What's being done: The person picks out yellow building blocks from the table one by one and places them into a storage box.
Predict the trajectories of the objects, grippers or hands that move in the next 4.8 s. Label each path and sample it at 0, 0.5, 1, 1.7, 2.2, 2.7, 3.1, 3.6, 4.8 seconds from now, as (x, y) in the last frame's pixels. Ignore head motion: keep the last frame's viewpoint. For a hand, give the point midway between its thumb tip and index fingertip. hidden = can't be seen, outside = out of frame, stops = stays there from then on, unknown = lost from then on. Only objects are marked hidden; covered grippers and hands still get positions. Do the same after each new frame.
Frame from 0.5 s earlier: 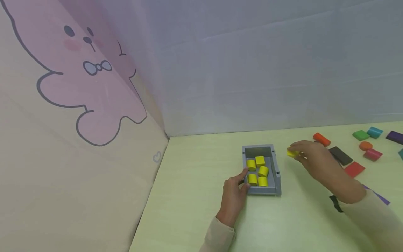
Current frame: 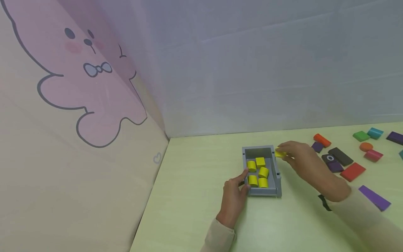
yellow building block: (280, 154) (266, 154) (258, 156) (251, 156) hidden hidden hidden hidden (251, 165)
right hand: (279, 157) (266, 158) (257, 158) (253, 160) (249, 163) (249, 164) (249, 165) (250, 167) (253, 164)

